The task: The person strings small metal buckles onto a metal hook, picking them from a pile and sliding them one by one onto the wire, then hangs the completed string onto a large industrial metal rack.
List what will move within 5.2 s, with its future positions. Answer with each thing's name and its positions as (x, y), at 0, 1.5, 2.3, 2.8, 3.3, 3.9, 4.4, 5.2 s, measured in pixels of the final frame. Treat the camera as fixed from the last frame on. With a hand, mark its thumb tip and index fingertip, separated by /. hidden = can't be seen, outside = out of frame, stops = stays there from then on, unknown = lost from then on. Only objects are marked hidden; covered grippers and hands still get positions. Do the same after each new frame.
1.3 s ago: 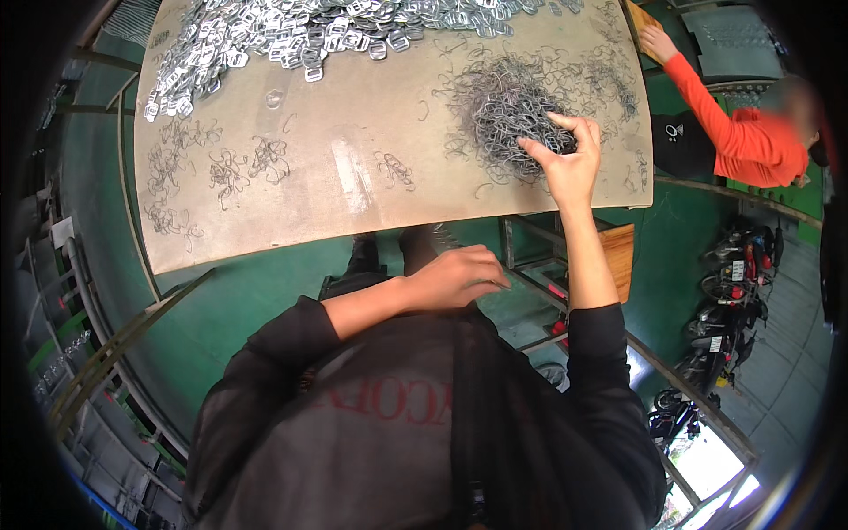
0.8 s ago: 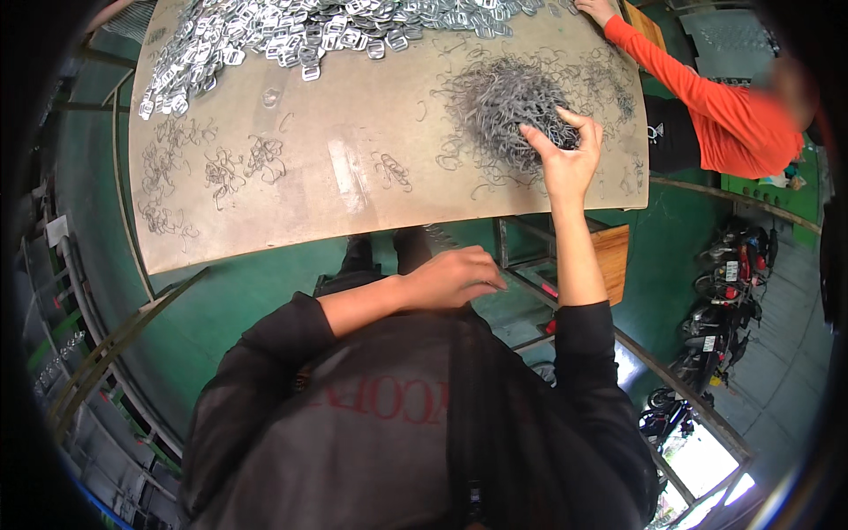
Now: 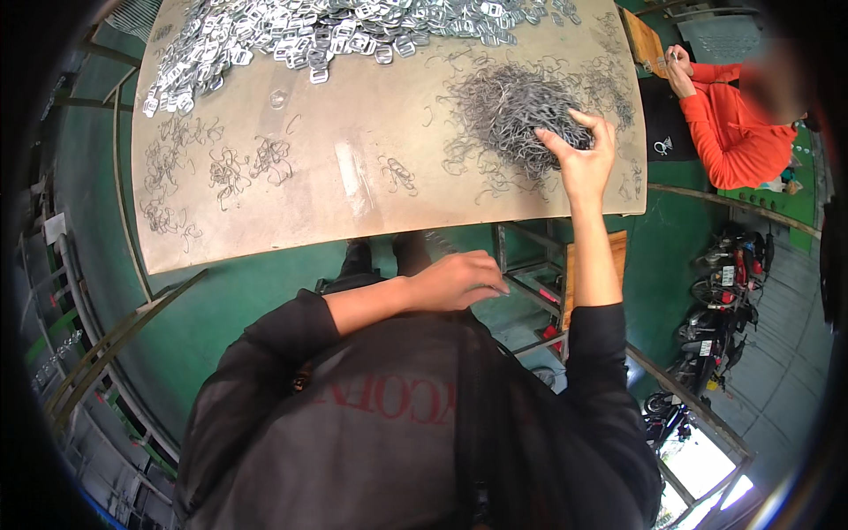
tangled clump of wire hooks: (527, 111) (565, 116) stops
long string of metal buckles: (444, 245) (474, 289) (466, 283) (464, 271) (463, 269) (454, 266) stops
left hand: (492, 297)/(505, 292) (475, 298)/(488, 292) (464, 290)/(478, 286) (458, 275)/(470, 268) (456, 270)/(457, 256) (329, 78)/(323, 70) (337, 60)/(336, 58) (444, 261)/(447, 253)
right hand: (540, 133)/(567, 114) (496, 200)/(496, 195) (500, 174)/(498, 173) (511, 239)/(509, 237) (482, 276)/(478, 276) (484, 295)/(483, 294) (478, 291)/(480, 289) (453, 274)/(456, 269)

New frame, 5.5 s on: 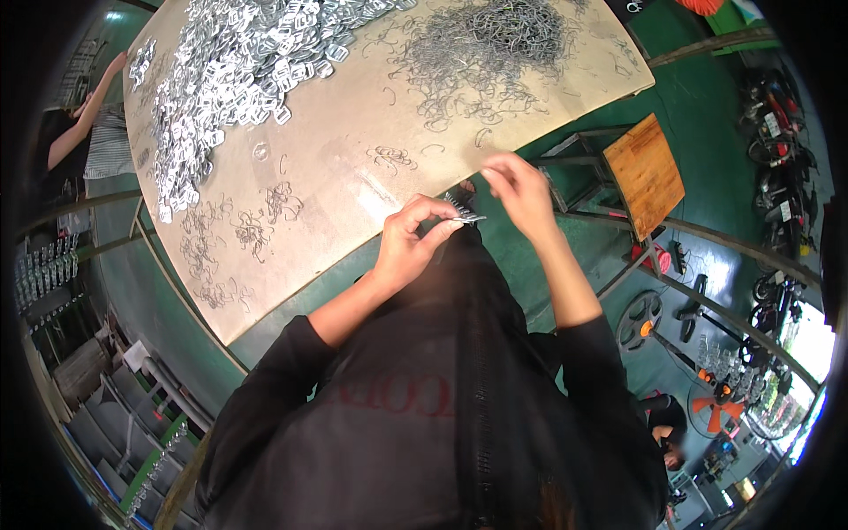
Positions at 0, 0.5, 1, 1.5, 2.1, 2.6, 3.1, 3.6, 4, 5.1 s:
long string of metal buckles: (464, 213) (462, 219) (463, 226) (445, 231) (454, 225) (470, 212) (467, 218) (466, 224) (464, 220) (501, 230)
left hand: (456, 226)/(453, 216) (456, 228)/(451, 221) (446, 232)/(442, 223) (326, 134)/(315, 124) (304, 114)/(288, 118) (461, 212)/(474, 195) (460, 229)/(468, 218) (460, 237)/(468, 223) (461, 238)/(470, 223) (496, 238)/(501, 228)
right hand: (485, 174)/(487, 167) (432, 145)/(435, 137) (482, 226)/(494, 221) (486, 242)/(503, 254) (482, 240)/(495, 253) (479, 229)/(493, 240) (509, 156)/(512, 149) (494, 129)/(491, 122) (489, 133)/(487, 126) (529, 168)/(536, 164)

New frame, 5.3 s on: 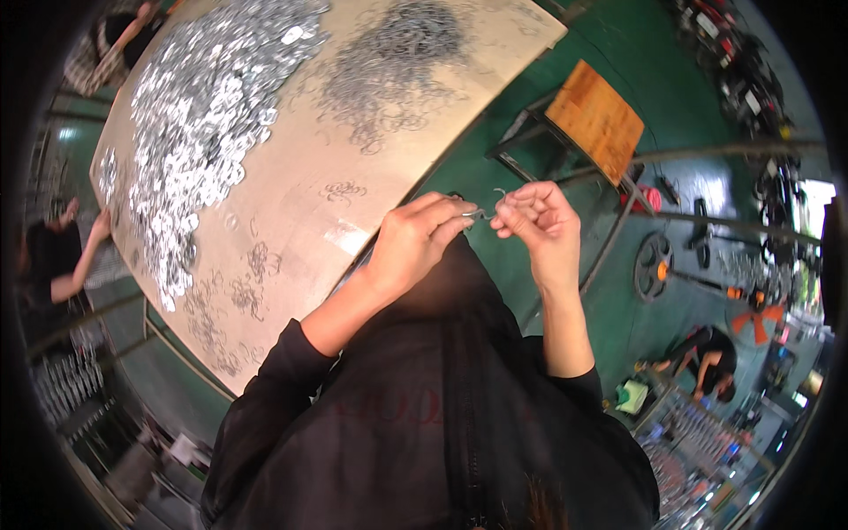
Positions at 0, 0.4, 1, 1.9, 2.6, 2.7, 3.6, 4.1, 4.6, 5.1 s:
long string of metal buckles: (472, 213) (550, 224) (680, 284) (677, 439) (659, 498) (665, 499) (651, 504) (643, 491) (621, 480) (621, 480)
left hand: (465, 223)/(470, 210) (562, 234)/(574, 217) (692, 306)/(699, 301) (722, 474)/(725, 475) unknown
right hand: (503, 204)/(512, 194) (594, 240)/(608, 244) (708, 317)/(707, 333) (713, 474)/(709, 484) (654, 521)/(652, 527) (650, 523)/(648, 529) outside (608, 491)/(605, 493) (574, 408)/(567, 432) (536, 350)/(530, 359)

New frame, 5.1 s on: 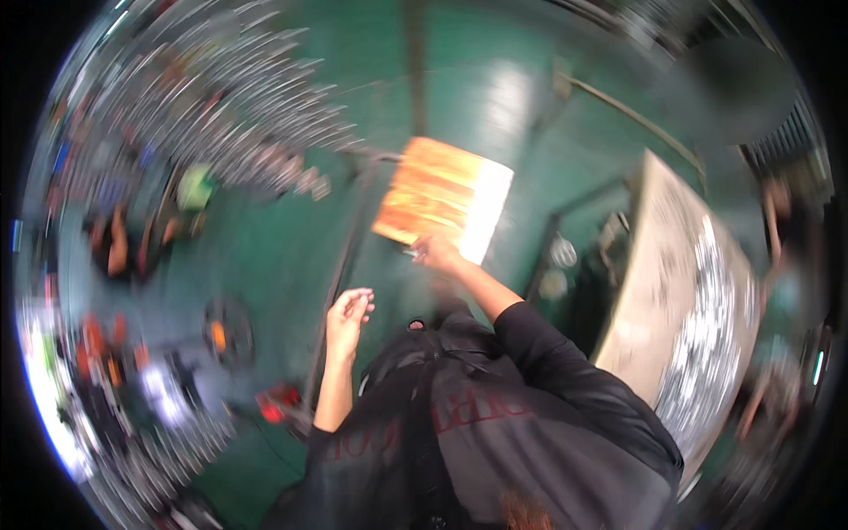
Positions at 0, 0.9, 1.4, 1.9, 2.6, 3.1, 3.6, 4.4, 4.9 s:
short string of metal buckles: hidden hidden hidden hidden (657, 402) (645, 410) (650, 391) (677, 375) (674, 375)
left hand: (364, 297)/(368, 292) (594, 364)/(593, 363) (634, 361)/(632, 363) (652, 379)/(659, 382) (660, 401)/(659, 400) (657, 380)/(661, 379) (667, 383)/(660, 384) (677, 373)/(679, 376) (676, 370)/(677, 371)
right hand: (412, 262)/(410, 246) (623, 394)/(625, 392) (643, 394)/(643, 396) (626, 401)/(627, 401) (652, 417)/(650, 417) (646, 418)/(644, 418) (654, 395)/(650, 396) (626, 385)/(628, 386) (665, 388)/(663, 391)

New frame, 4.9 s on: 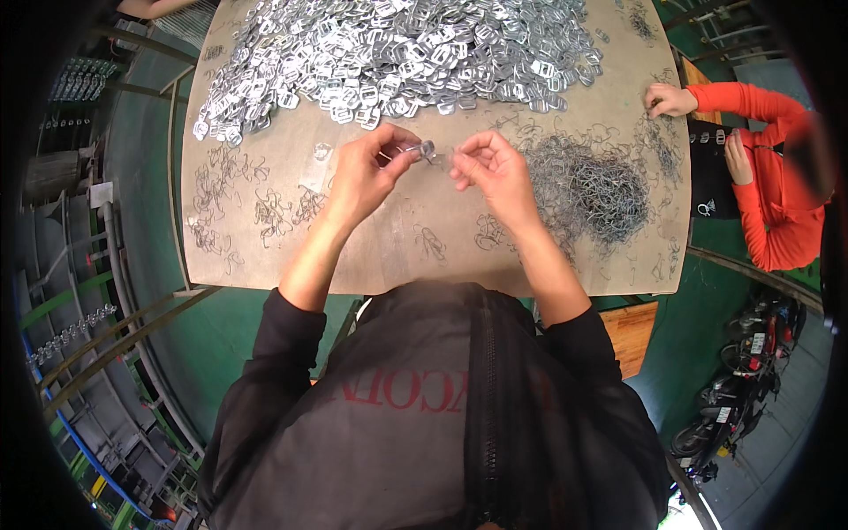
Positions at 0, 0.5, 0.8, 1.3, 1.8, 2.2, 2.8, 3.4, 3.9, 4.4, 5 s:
short string of metal buckles: (424, 152) (467, 146) (473, 143) (471, 160) (480, 157) (473, 142) (437, 111) (430, 134) (455, 158) (479, 151) (487, 132)
left hand: (414, 154)/(414, 144) (448, 131)/(449, 118) (440, 66)/(430, 51) (446, 72)/(430, 52) (463, 124)/(466, 110) (471, 136)/(473, 122) (428, 116)/(429, 99) (422, 135)/(422, 116) (448, 160)/(446, 144) (467, 157)/(464, 141) (469, 138)/(469, 127)
right hand: (454, 160)/(461, 159) (483, 142)/(495, 144) (491, 142)/(505, 145) (486, 157)/(499, 159) (497, 154)/(507, 159) (482, 152)/(495, 153) (488, 121)/(496, 121) (482, 120)/(488, 117) (504, 155)/(512, 149) (508, 147)/(529, 149) (518, 130)/(542, 133)

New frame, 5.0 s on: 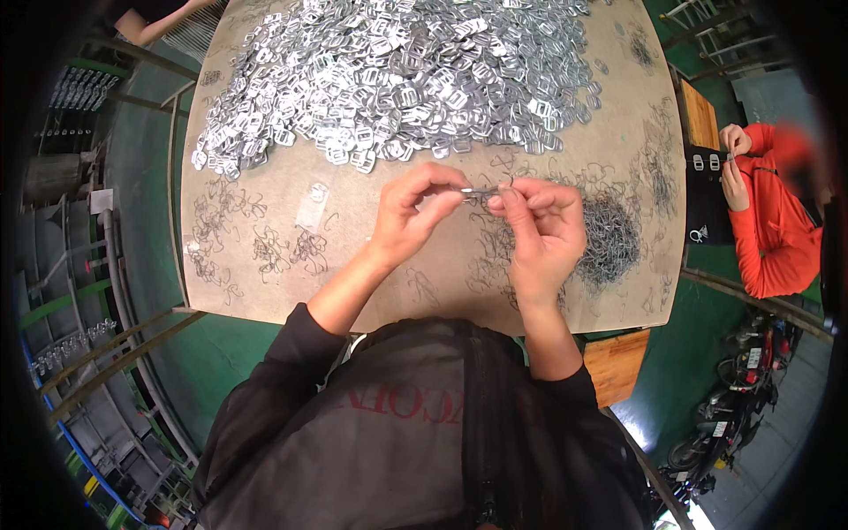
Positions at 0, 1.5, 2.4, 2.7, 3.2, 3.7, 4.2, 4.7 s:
short string of metal buckles: (478, 193) (467, 193) (435, 198) (464, 214) (473, 209) (476, 204) (465, 194) (432, 194)
left hand: (460, 197)/(461, 184) (462, 191)/(469, 174) (426, 199)/(430, 175) (451, 212)/(453, 196) (399, 118)/(399, 108) (400, 92)/(400, 87) (446, 176)/(455, 162) (409, 191)/(418, 176)
right hand: (509, 195)/(532, 199) (522, 175)/(524, 172) (490, 182)/(491, 179) (491, 201)/(508, 194) (513, 218)/(544, 230) (501, 213)/(528, 226) (480, 208)/(505, 220) (443, 217)/(462, 215)

